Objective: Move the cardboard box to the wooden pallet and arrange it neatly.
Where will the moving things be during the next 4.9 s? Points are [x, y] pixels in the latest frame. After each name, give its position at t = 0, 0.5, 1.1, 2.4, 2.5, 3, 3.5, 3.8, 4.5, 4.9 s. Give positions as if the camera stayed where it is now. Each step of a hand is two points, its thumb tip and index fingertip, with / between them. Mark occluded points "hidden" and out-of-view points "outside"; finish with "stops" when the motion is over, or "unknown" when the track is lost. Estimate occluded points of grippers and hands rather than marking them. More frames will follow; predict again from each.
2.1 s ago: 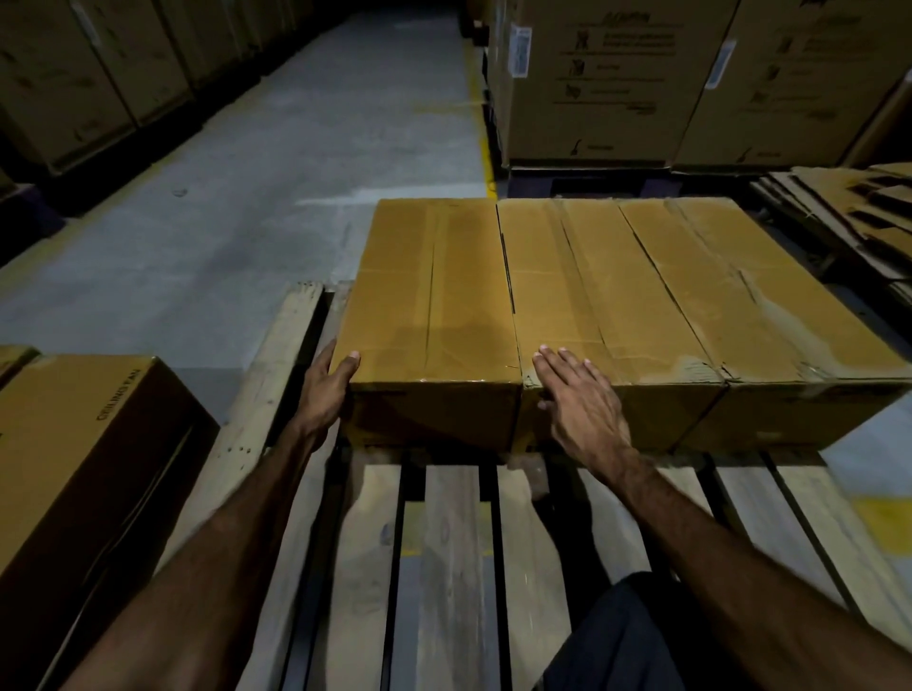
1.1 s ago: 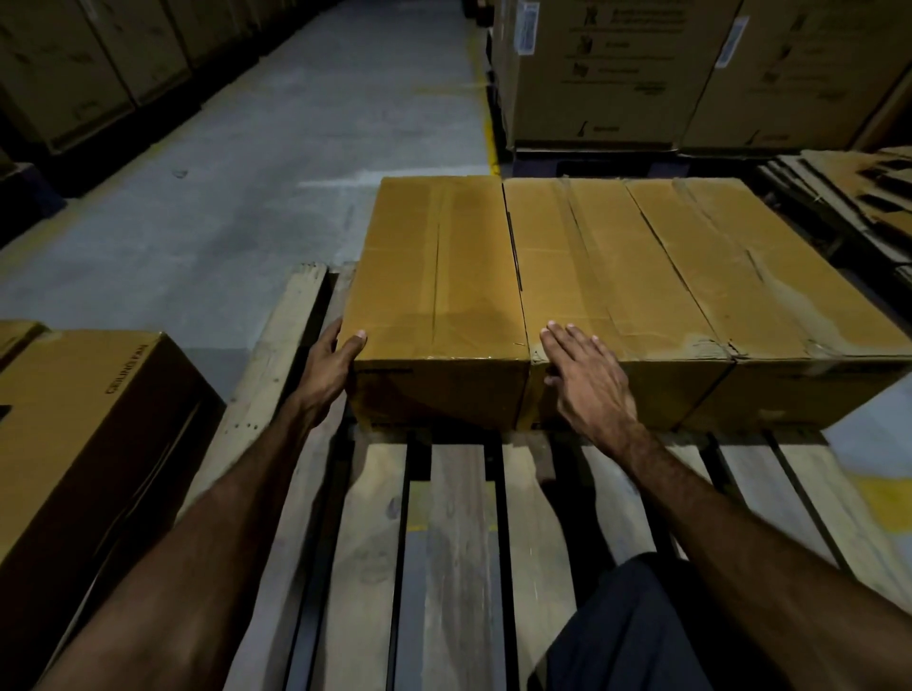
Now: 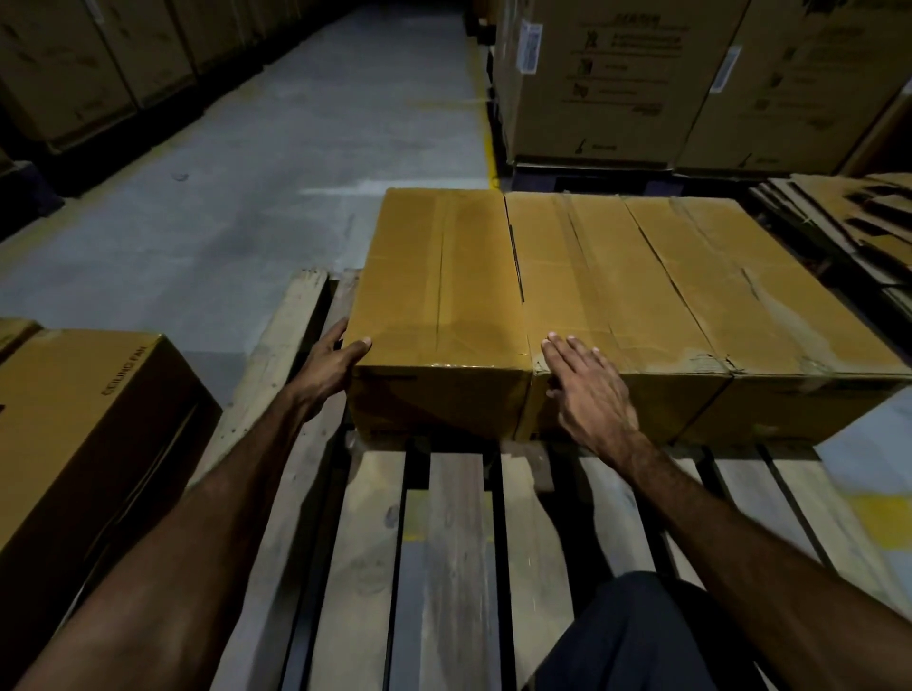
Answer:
left hand: [370, 334]/[348, 314] [356, 340]/[331, 328] unknown
right hand: [553, 385]/[552, 335] [553, 389]/[575, 326] unknown

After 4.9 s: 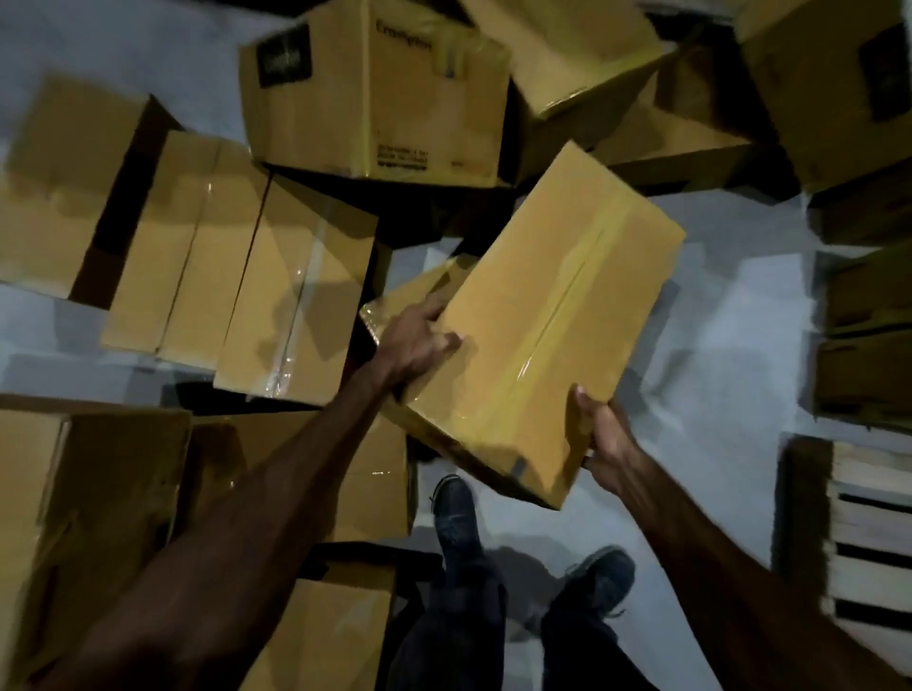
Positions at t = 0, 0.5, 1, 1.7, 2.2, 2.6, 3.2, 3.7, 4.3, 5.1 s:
taped cardboard box with blue tape mark: [539, 325] [838, 531] outside outside outside outside outside outside outside outside
left hand: [464, 340]/[456, 311] outside unknown
right hand: [573, 386]/[577, 387] outside outside outside outside outside outside outside outside outside

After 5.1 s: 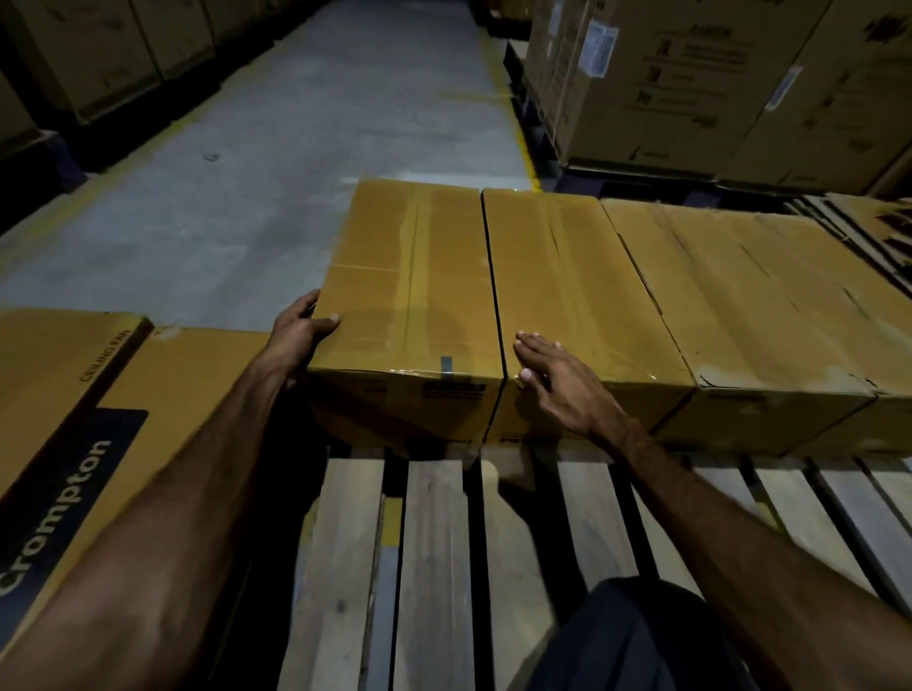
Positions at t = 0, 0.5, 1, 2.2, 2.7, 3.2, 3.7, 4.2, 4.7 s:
taped cardboard box with blue tape mark: [409, 306] [409, 305] [411, 304] [414, 287] stops
left hand: [337, 324]/[321, 293] [340, 324]/[329, 292] [340, 322]/[326, 289] [220, 245]/[219, 244] unknown
right hand: [524, 370]/[520, 335] [524, 370]/[518, 337] [522, 371]/[519, 336] [606, 309]/[585, 314] unknown

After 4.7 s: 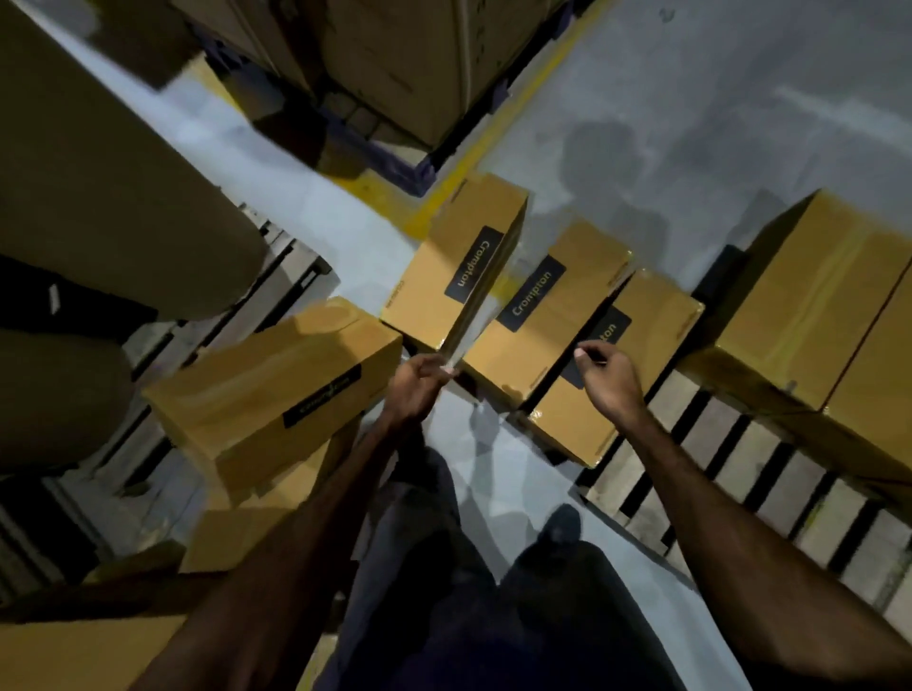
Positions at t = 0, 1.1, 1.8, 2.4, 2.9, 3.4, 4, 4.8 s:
Crompton ceiling fan cardboard box: [459, 265] [438, 248] [429, 242] [446, 245] [612, 357] [745, 577] outside [712, 528]
left hand: [456, 368]/[450, 362] [428, 301]/[410, 263] unknown
right hand: [577, 352]/[576, 349] [472, 301]/[478, 303] [438, 298]/[442, 306] [510, 240]/[510, 234] [764, 389]/[750, 364] outside outside [730, 649]/[749, 616]

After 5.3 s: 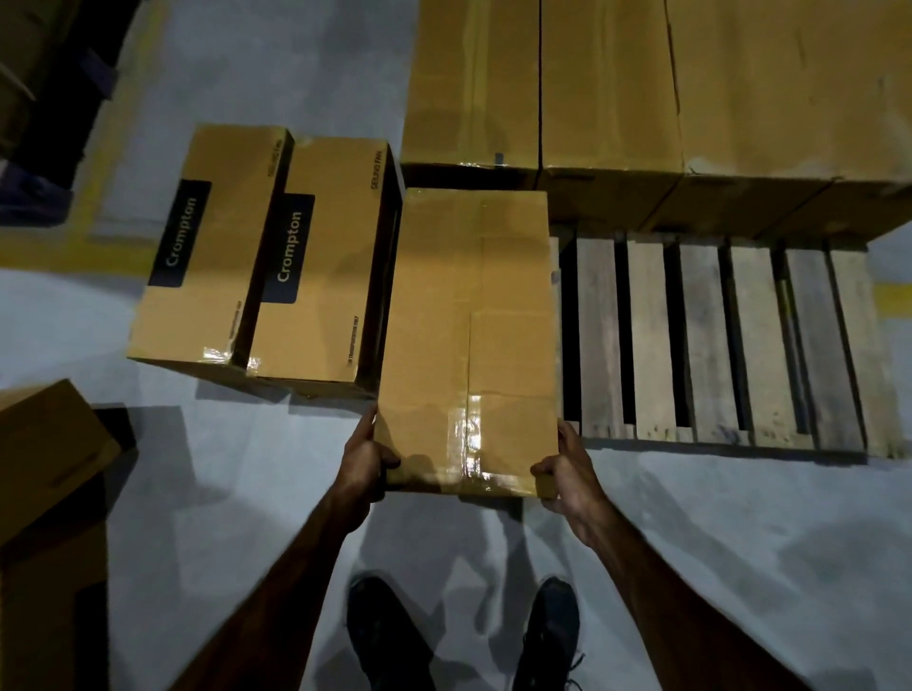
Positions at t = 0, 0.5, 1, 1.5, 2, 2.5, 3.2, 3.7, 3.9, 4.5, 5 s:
Crompton ceiling fan cardboard box: [469, 342] [462, 328] [460, 322] [461, 317] [463, 317] [468, 302] stops
left hand: [390, 465]/[391, 403] [389, 447]/[388, 390] [387, 435]/[387, 381] [388, 425]/[388, 372] [390, 423]/[387, 373] [394, 411]/[396, 386] [377, 498]/[359, 471] [305, 510]/[311, 488] [228, 493]/[255, 474] [240, 392]/[231, 379] [276, 340]/[268, 341]
right hand: [539, 472]/[543, 421] [528, 454]/[530, 403] [523, 448]/[522, 399] [525, 436]/[521, 393] [523, 426]/[522, 391] [541, 433]/[562, 402] [527, 476]/[534, 438] [469, 472]/[485, 430] [412, 451]/[434, 418] [317, 355]/[333, 333] [325, 329]/[377, 325]

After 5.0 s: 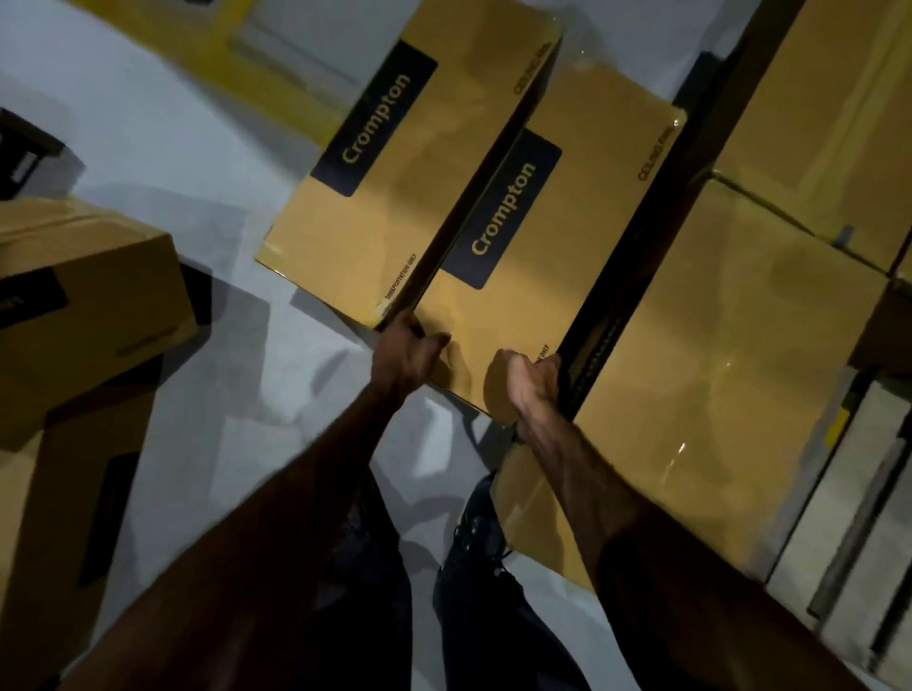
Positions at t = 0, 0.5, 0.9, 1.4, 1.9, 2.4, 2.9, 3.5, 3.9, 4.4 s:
Crompton ceiling fan cardboard box: [549, 235] [556, 226] outside hidden hidden outside outside outside outside outside
left hand: [447, 335]/[431, 324] [545, 141]/[480, 100] unknown
right hand: [506, 344]/[557, 357] [692, 206]/[727, 231] unknown

